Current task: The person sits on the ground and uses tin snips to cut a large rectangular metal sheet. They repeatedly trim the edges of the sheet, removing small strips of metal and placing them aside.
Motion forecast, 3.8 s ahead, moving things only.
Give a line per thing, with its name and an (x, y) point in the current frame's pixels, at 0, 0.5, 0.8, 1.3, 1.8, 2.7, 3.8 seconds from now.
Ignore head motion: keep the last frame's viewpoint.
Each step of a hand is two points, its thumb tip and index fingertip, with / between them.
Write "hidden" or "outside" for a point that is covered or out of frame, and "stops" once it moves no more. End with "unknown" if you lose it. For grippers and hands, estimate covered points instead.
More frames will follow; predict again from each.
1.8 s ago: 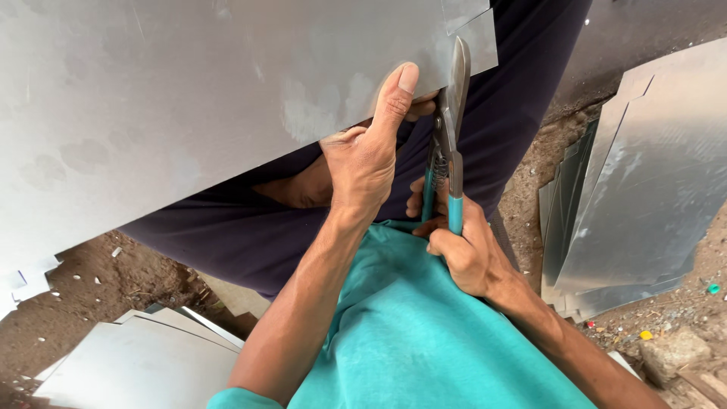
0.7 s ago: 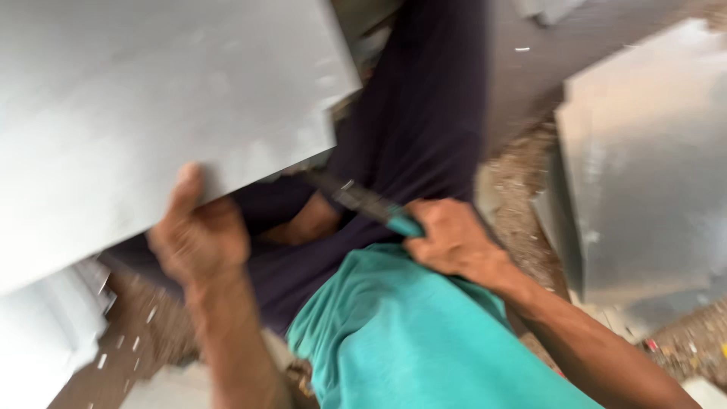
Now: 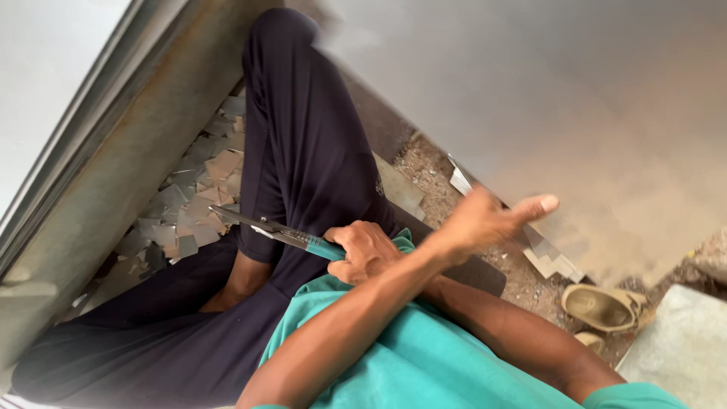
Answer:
tin snips with teal handles: (276, 232) (292, 211) (285, 225) (239, 279) (201, 272) (263, 233) (288, 190)
large rectangular metal sheet: (557, 114) (470, 118) stops
large rectangular metal sheet: (40, 74) (40, 74) (99, 90) (139, 126) (165, 131) (161, 228) (127, 251)
left hand: (550, 200)/(538, 196) outside (26, 347)/outside (105, 346)/(101, 328) (101, 337)/(109, 318) (105, 293)/(155, 308) (126, 232)/(139, 220)
right hand: (339, 263)/(332, 244) (348, 245)/(341, 234) (322, 252)/(313, 243) (295, 324)/(274, 303) (251, 327)/(237, 293) (303, 285)/(287, 262) (331, 226)/(330, 219)

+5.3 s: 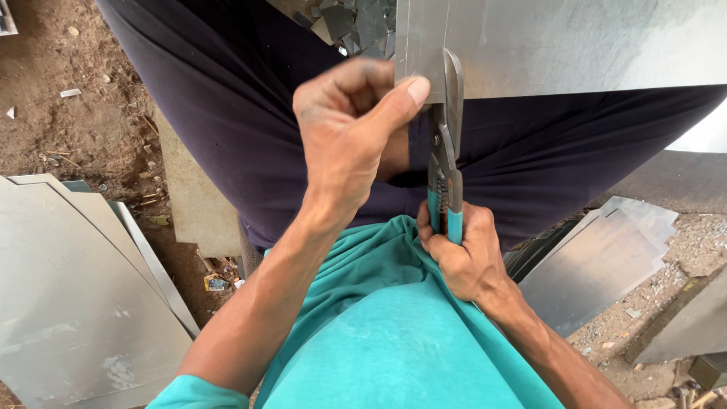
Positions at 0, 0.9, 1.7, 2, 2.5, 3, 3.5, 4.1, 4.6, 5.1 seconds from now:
tin snips with teal handles: (446, 153) (538, 158) (548, 183) (498, 179) (429, 166) (413, 136) (430, 134) (538, 146) (538, 137) (544, 169)
large rectangular metal sheet: (557, 45) (392, 11) (345, 8) (331, 12) (497, 8) (461, 12) (517, 16) (394, 5) (386, 10) outside
left hand: (406, 94)/(402, 95) (551, 100)/(540, 83) (589, 91)/(567, 80) (212, 63)/(219, 42) (320, 94)/(325, 76) (327, 100)/(332, 80) outside/(325, 45) (557, 79)/(551, 63) (546, 82)/(538, 66) (569, 90)/(550, 71)
right hand: (438, 239)/(426, 235) (501, 244)/(490, 185) (508, 236)/(502, 229) (488, 242)/(482, 236) (437, 265)/(404, 217) (426, 241)/(401, 198) (438, 222)/(434, 222) (501, 235)/(485, 180) (497, 217)/(485, 205) (512, 223)/(507, 213)

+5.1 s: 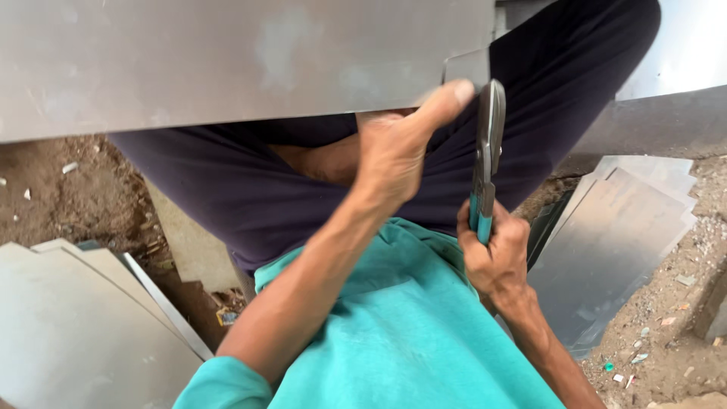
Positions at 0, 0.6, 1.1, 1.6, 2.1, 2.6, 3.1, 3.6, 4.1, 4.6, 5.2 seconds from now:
tin snips with teal handles: (486, 161) (381, 174) (348, 157) (357, 159) (468, 148) (464, 136) (442, 170) (376, 174) (264, 238) (372, 184) (391, 177)
large rectangular metal sheet: (239, 59) (376, 40) (336, 61) (366, 59) (263, 68) (256, 74) (122, 64) (103, 51) outside outside outside
left hand: (459, 87)/(441, 73) (249, 134)/(260, 127) (261, 131)/(265, 130) (219, 44)/(244, 78) (443, 74)/(444, 63) (448, 82)/(441, 68) (420, 92)/(396, 83) (207, 175)/(183, 150) outside (194, 41)/outside (261, 132)/(269, 116)
right hand: (467, 221)/(462, 212) (407, 264)/(381, 231) (373, 254)/(351, 211) (387, 242)/(381, 239) (449, 249)/(429, 198) (446, 226)/(431, 200) (455, 220)/(455, 214) (387, 243)/(371, 232) (322, 287)/(318, 286) (395, 249)/(384, 240) (425, 278)/(388, 232)

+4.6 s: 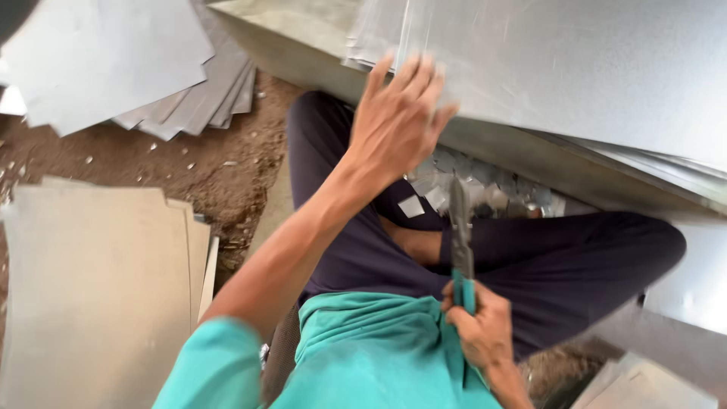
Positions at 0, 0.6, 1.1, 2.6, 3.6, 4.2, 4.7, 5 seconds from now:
tin snips with teal handles: (461, 244) (486, 244) (485, 227) (565, 260) (514, 267) (466, 231) (467, 228) (472, 232)
large rectangular metal sheet: (568, 68) (555, 122) (531, 135) (482, 142) (469, 119) (533, 154) (526, 155) (548, 159)
left hand: (455, 97)/(439, 55) (442, 162)/(446, 157) (446, 167)/(452, 164) (574, 209)/(573, 204) (423, 122)/(436, 111) (445, 167)/(444, 162) (446, 176)/(442, 174) (481, 109)/(461, 135)
right hand: (454, 303)/(446, 292) (485, 329)/(459, 284) (483, 303)/(464, 260) (527, 312)/(525, 275) (513, 322)/(511, 318) (457, 309)/(437, 270) (462, 295)/(449, 282) (472, 299)/(461, 293)

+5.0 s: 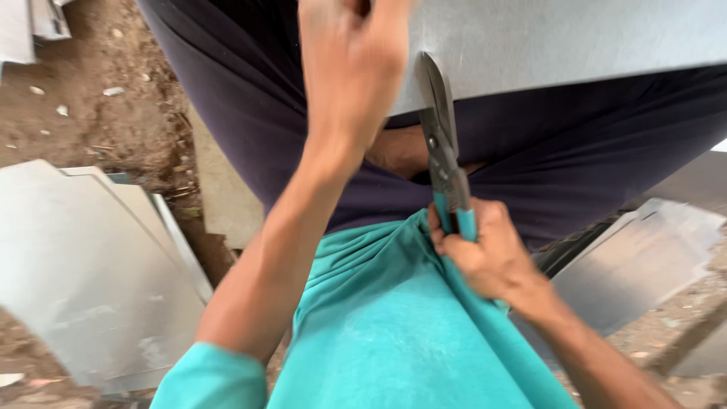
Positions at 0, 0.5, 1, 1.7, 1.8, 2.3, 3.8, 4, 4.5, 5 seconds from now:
tin snips with teal handles: (443, 150) (548, 169) (549, 161) (624, 162) (567, 144) (469, 170) (543, 186) (533, 162) (543, 130) (540, 115)
large rectangular metal sheet: (557, 43) outside outside outside outside outside outside (335, 24) (329, 38) outside
left hand: outside/(388, 27) (568, 95)/(555, 89) (582, 107)/(564, 92) (635, 96)/(615, 66) (529, 79)/(517, 60) (322, 58)/(344, 71) (472, 78)/(456, 105) (524, 89)/(529, 73) (534, 84)/(539, 63) (543, 37)/(528, 41)
right hand: (456, 242)/(443, 235) (508, 259)/(492, 202) (509, 242)/(496, 208) (547, 232)/(540, 216) (531, 229)/(525, 214) (469, 254)/(449, 232) (520, 259)/(504, 214) (494, 237)/(485, 190) (510, 216)/(497, 183) (537, 191)/(537, 177)

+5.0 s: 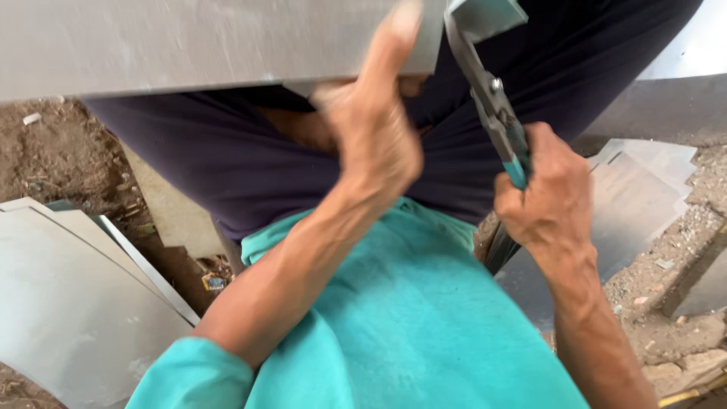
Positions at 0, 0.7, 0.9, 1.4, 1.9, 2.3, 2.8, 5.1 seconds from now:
tin snips with teal handles: (491, 102) (435, 153) (380, 160) (344, 133) (376, 136) (502, 156) (498, 126) (473, 157)
large rectangular metal sheet: (216, 41) outside outside outside (403, 15) (275, 19) (255, 22) (625, 259)
left hand: (426, 34)/(424, 38) (159, 109)/(159, 85) (239, 112)/(247, 96) (229, 103)/(237, 85) outside/(195, 39) (462, 55)/(464, 51) (494, 62)/(490, 47) outside
right hand: (502, 180)/(501, 165) (443, 231)/(428, 217) (409, 253)/(378, 211) (374, 232)/(346, 198) (416, 220)/(404, 213) (477, 246)/(457, 194) (476, 218)/(464, 175) (456, 209)/(442, 201)

